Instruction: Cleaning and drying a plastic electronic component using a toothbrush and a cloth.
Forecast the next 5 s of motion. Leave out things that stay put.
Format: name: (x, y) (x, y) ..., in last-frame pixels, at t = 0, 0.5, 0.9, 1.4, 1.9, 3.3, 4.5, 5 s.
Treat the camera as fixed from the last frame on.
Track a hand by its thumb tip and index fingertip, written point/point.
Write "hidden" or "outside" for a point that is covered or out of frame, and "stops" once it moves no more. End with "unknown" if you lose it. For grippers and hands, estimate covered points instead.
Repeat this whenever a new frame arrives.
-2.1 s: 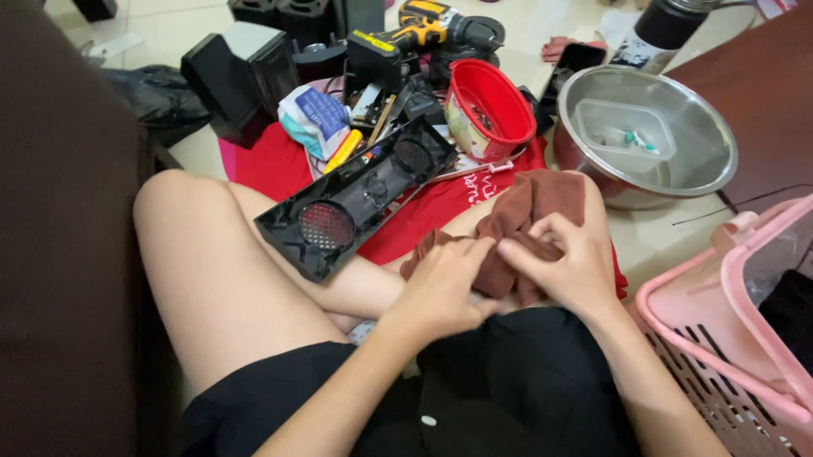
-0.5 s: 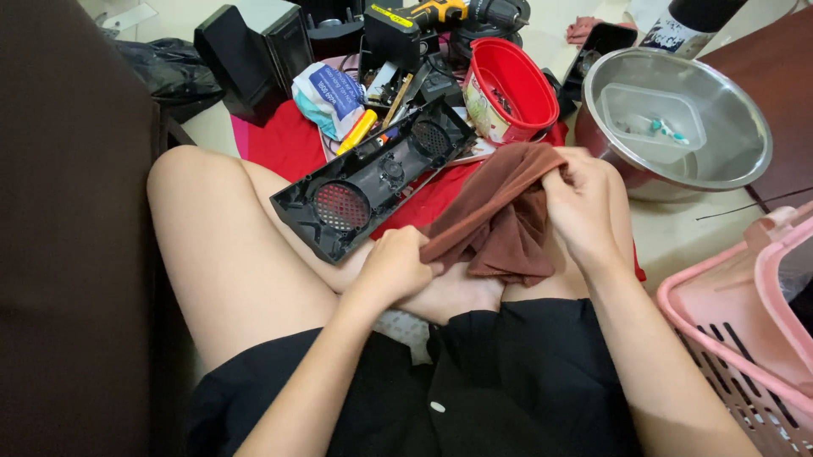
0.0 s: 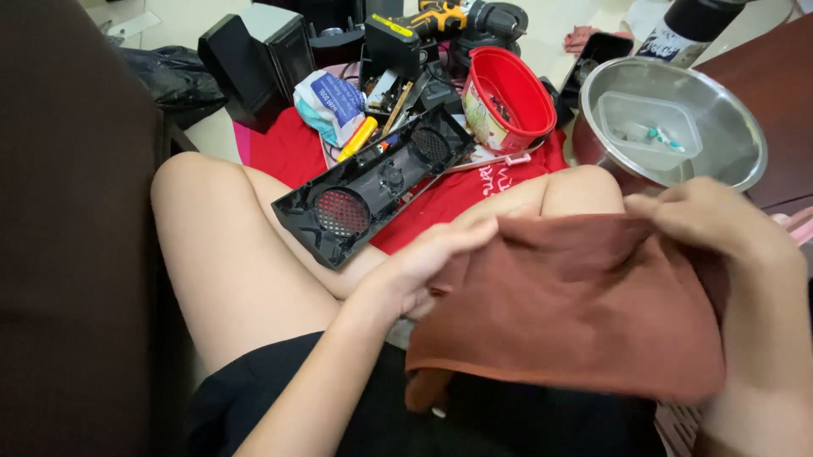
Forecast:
brown cloth: (572, 305) (569, 297) (557, 301) (544, 288) (522, 275) (538, 276) stops
black plastic speaker panel: (381, 185) (381, 185) (381, 185) (381, 185) (381, 185) (404, 174) (436, 179) (401, 134)
left hand: (478, 227)/(494, 251) (466, 242)/(480, 246) (460, 254)/(466, 256) (465, 274)/(476, 236) (443, 234)/(438, 221) (359, 191)/(330, 180) (375, 209)/(375, 220) (359, 208)/(365, 207)
right hand: (630, 204)/(648, 222) (633, 246)/(636, 252) (633, 237)/(642, 238) (619, 237)/(649, 240) (532, 229)/(567, 192) (430, 212)/(442, 214) (461, 216)/(465, 213) (431, 226)/(433, 224)

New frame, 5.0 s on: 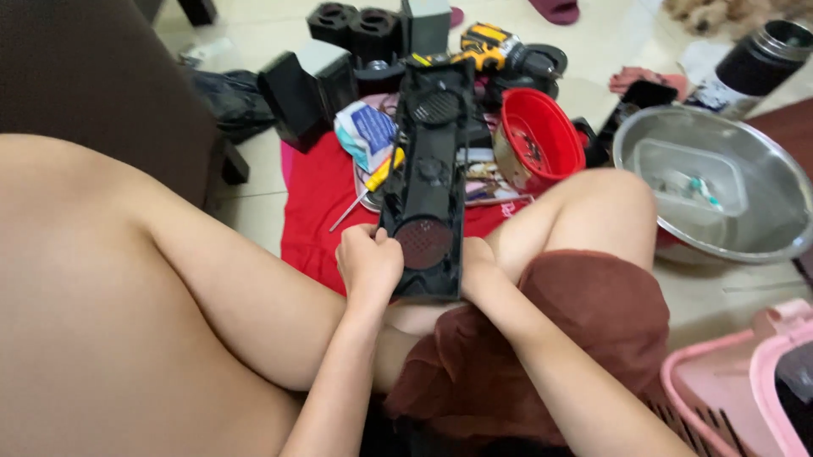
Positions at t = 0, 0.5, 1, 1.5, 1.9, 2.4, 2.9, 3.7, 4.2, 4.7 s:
black plastic speaker panel: (429, 178) (336, 134) (328, 101) (333, 169) (398, 182) (374, 153) (372, 152) (369, 149) (404, 147) (407, 149)
left hand: (381, 236)/(388, 236) (342, 219)/(337, 203) (333, 210)/(317, 181) (352, 261)/(334, 241) (389, 268)/(376, 250) (347, 220)/(344, 207) (339, 216)/(339, 211) (342, 212)/(342, 201) (368, 206)/(369, 193) (375, 206)/(374, 197)
right hand: (450, 264)/(454, 263) (370, 254)/(374, 238) (377, 260)/(398, 270) (387, 262)/(397, 265) (390, 269)/(396, 263) (429, 288)/(450, 292) (429, 290)/(445, 277) (438, 305)/(451, 285) (422, 310)/(429, 286) (423, 313)/(429, 289)

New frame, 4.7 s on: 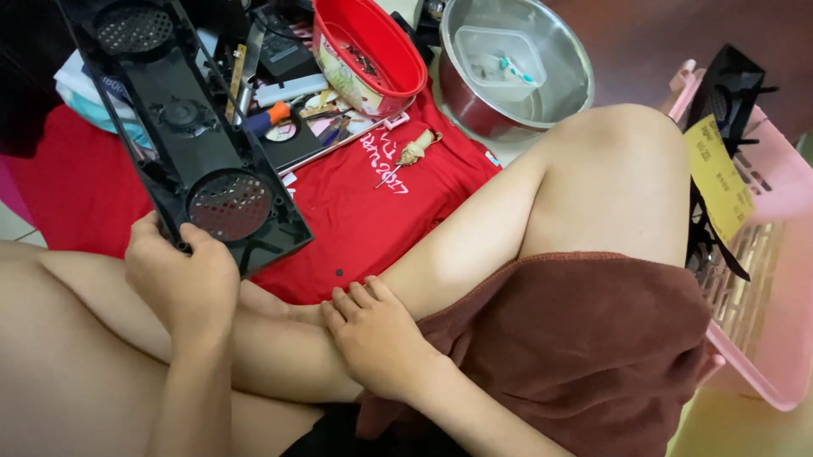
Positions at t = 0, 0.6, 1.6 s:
black plastic speaker panel: (184, 121) (187, 125) (390, 195)
left hand: (184, 233)/(173, 218) (190, 237)/(176, 221) (370, 312)/(349, 262)
right hand: (339, 333)/(329, 298) (339, 328)/(330, 298) (406, 182)/(399, 189)

